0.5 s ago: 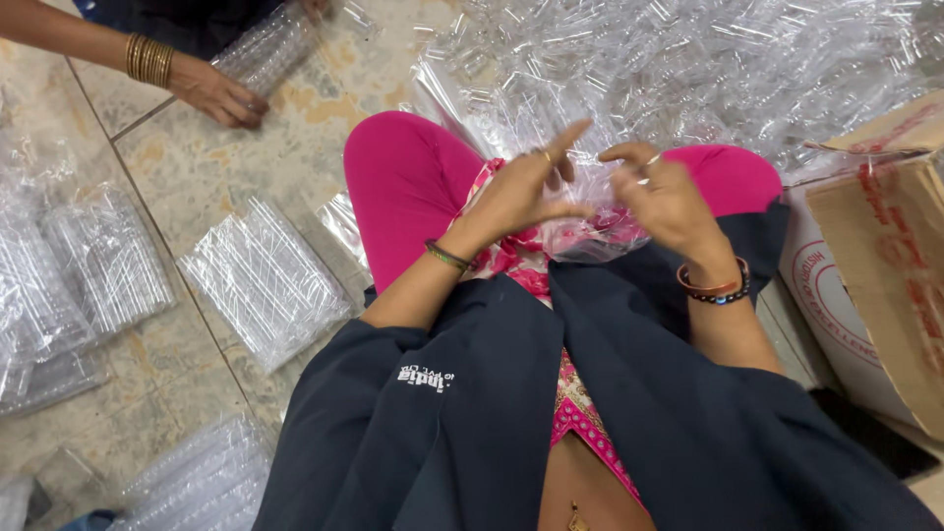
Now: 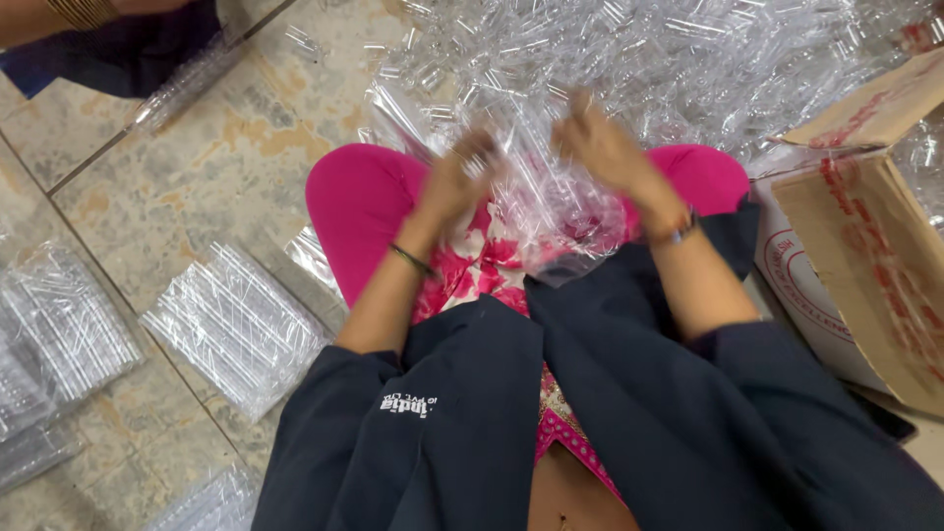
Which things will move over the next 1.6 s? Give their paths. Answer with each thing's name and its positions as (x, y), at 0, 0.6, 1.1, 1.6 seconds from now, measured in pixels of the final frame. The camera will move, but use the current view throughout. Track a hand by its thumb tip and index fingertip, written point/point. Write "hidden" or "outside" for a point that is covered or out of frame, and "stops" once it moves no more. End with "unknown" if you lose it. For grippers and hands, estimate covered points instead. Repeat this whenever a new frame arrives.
left hand: (489, 158)/(486, 117) (511, 207)/(512, 165) (530, 156)/(558, 142) (516, 157)/(549, 130)
right hand: (554, 129)/(554, 106) (508, 59)/(513, 11) (575, 162)/(537, 165) (571, 187)/(540, 174)

